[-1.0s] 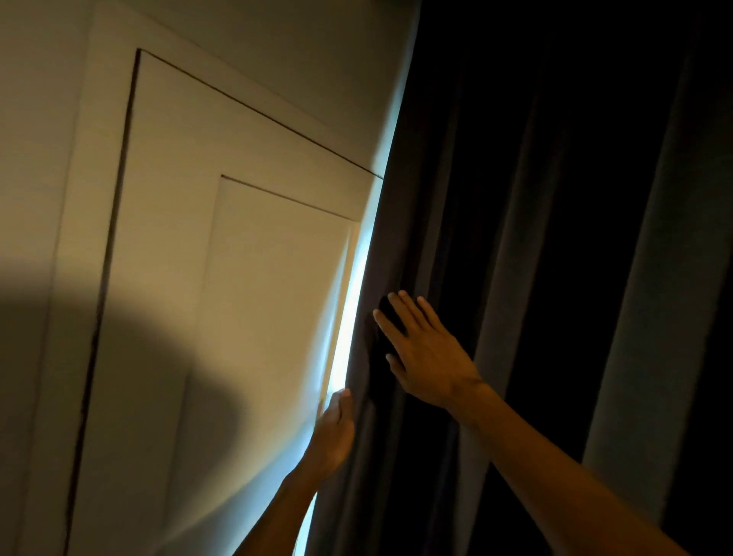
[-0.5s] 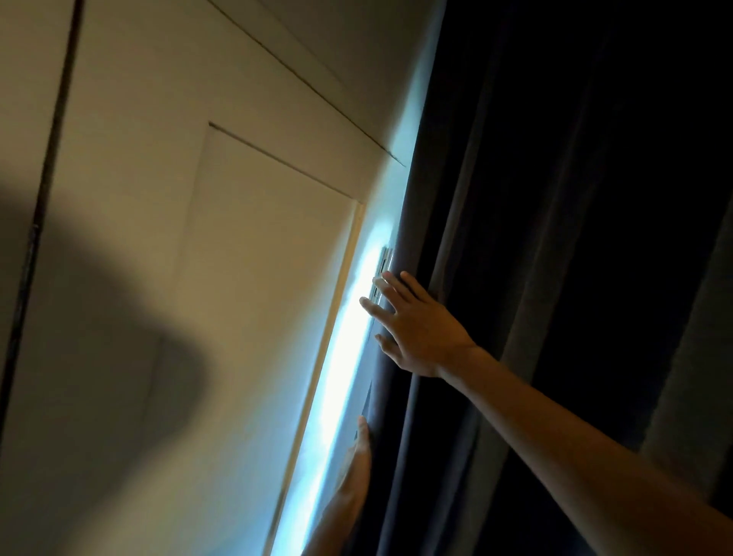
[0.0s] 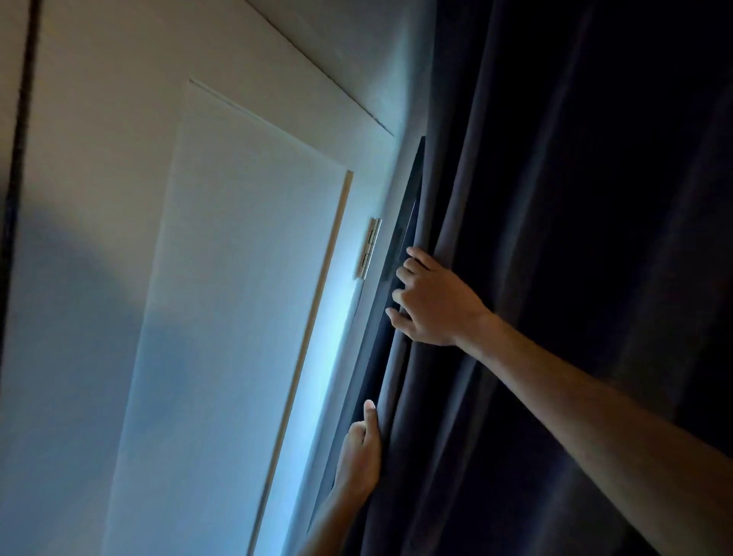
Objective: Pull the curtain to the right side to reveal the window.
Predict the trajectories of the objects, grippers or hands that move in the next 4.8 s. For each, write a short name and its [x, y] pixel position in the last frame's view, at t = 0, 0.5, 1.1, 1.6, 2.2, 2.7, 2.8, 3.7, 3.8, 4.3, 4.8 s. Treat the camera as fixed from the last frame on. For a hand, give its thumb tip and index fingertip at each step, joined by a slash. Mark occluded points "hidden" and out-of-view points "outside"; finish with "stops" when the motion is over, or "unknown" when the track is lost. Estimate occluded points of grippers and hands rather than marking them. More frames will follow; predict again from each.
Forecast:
dark gray curtain: [561, 281] [598, 328] outside outside hidden hidden hidden hidden hidden hidden hidden
left hand: [375, 397]/[368, 440] [369, 422]/[371, 471] [485, 474]/[490, 528] outside outside outside unknown
right hand: [391, 310]/[409, 303] [405, 325]/[435, 324] [574, 371]/[622, 374] outside outside unknown

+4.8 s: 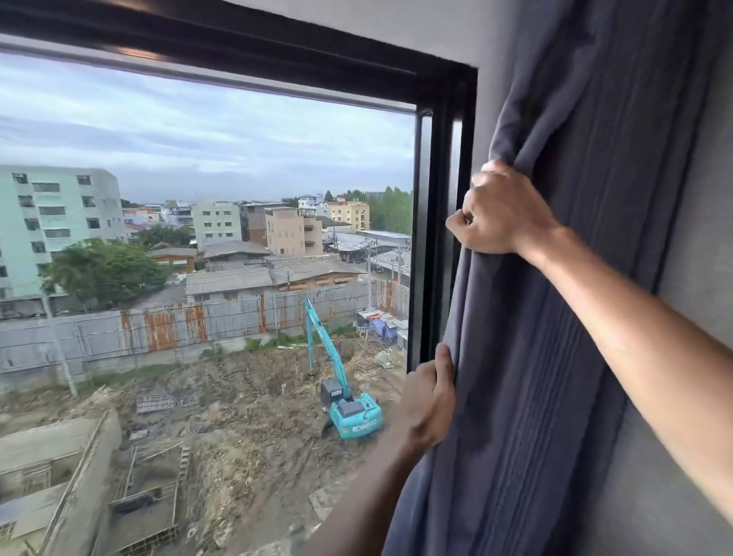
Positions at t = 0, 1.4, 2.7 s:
dark gray curtain: [561, 315] [587, 302] [529, 286]
left hand: [449, 344]/[442, 396] [498, 352]/[496, 401] [294, 412]/[293, 385]
right hand: [460, 219]/[483, 232] [504, 213]/[527, 231] [397, 302]/[425, 327]

